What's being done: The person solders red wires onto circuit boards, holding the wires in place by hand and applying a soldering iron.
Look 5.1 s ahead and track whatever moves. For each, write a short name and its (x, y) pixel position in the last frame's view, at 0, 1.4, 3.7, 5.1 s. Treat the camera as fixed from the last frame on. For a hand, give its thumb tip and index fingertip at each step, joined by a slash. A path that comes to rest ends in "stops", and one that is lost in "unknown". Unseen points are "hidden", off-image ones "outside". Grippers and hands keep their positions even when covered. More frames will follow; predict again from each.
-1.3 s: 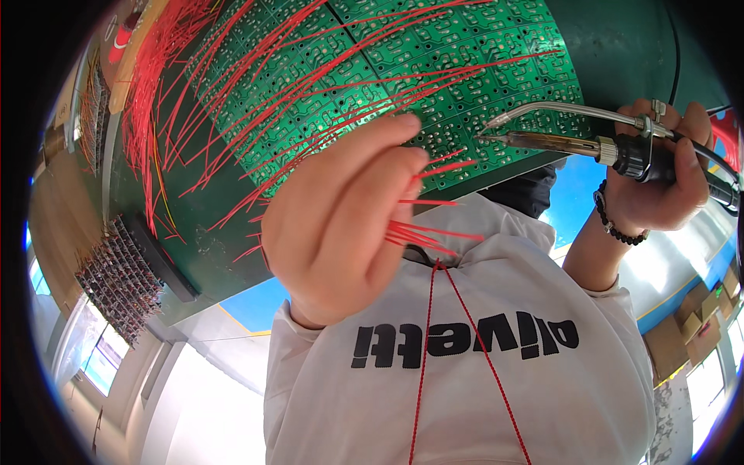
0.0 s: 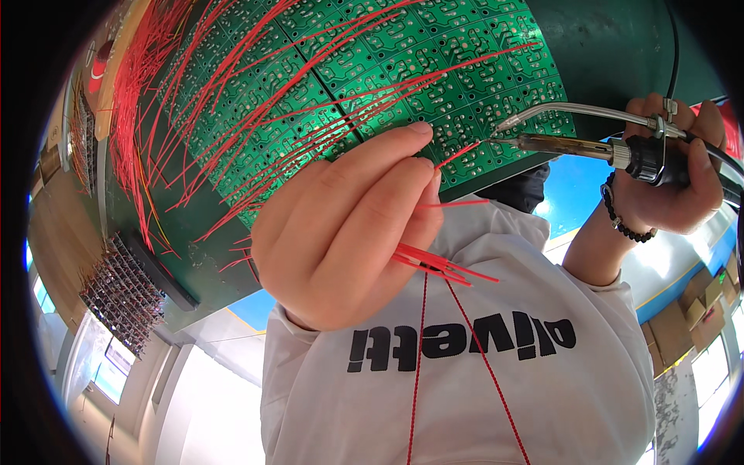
soldering iron with solder feed tube: (620, 153) (622, 149) (619, 154) (638, 150)
small bunch of red wires: (416, 258) (406, 254) (440, 218) (203, 364)
left hand: (403, 169)/(417, 162) (417, 176)/(406, 173) (432, 155)/(441, 141) (179, 446)/(112, 387)
right hand: (695, 158)/(686, 140) (705, 152)/(694, 134) (704, 172)/(689, 144) (707, 175)/(702, 127)

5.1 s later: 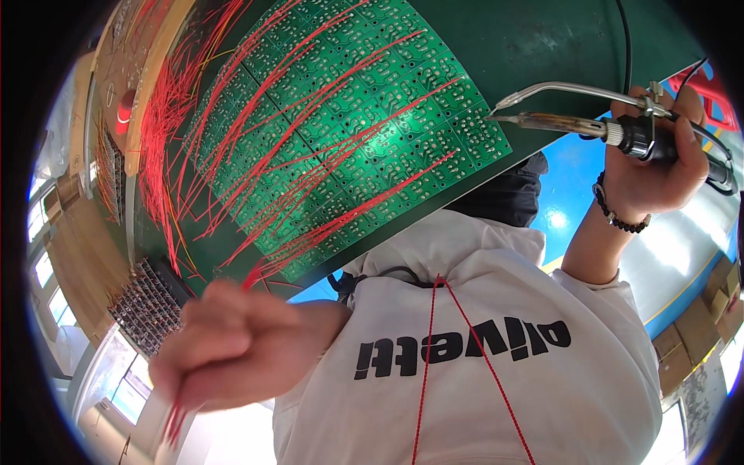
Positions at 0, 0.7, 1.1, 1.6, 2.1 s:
small bunch of red wires: (215, 343) (450, 203) (448, 196) stops
left hand: (184, 411)/(135, 350) (445, 165)/(444, 145) (437, 159)/(438, 142) stops
right hand: (687, 136)/(670, 87) (682, 137)/(671, 120) (678, 130)/(671, 128) (679, 136)/(670, 127) (675, 137)/(665, 119)

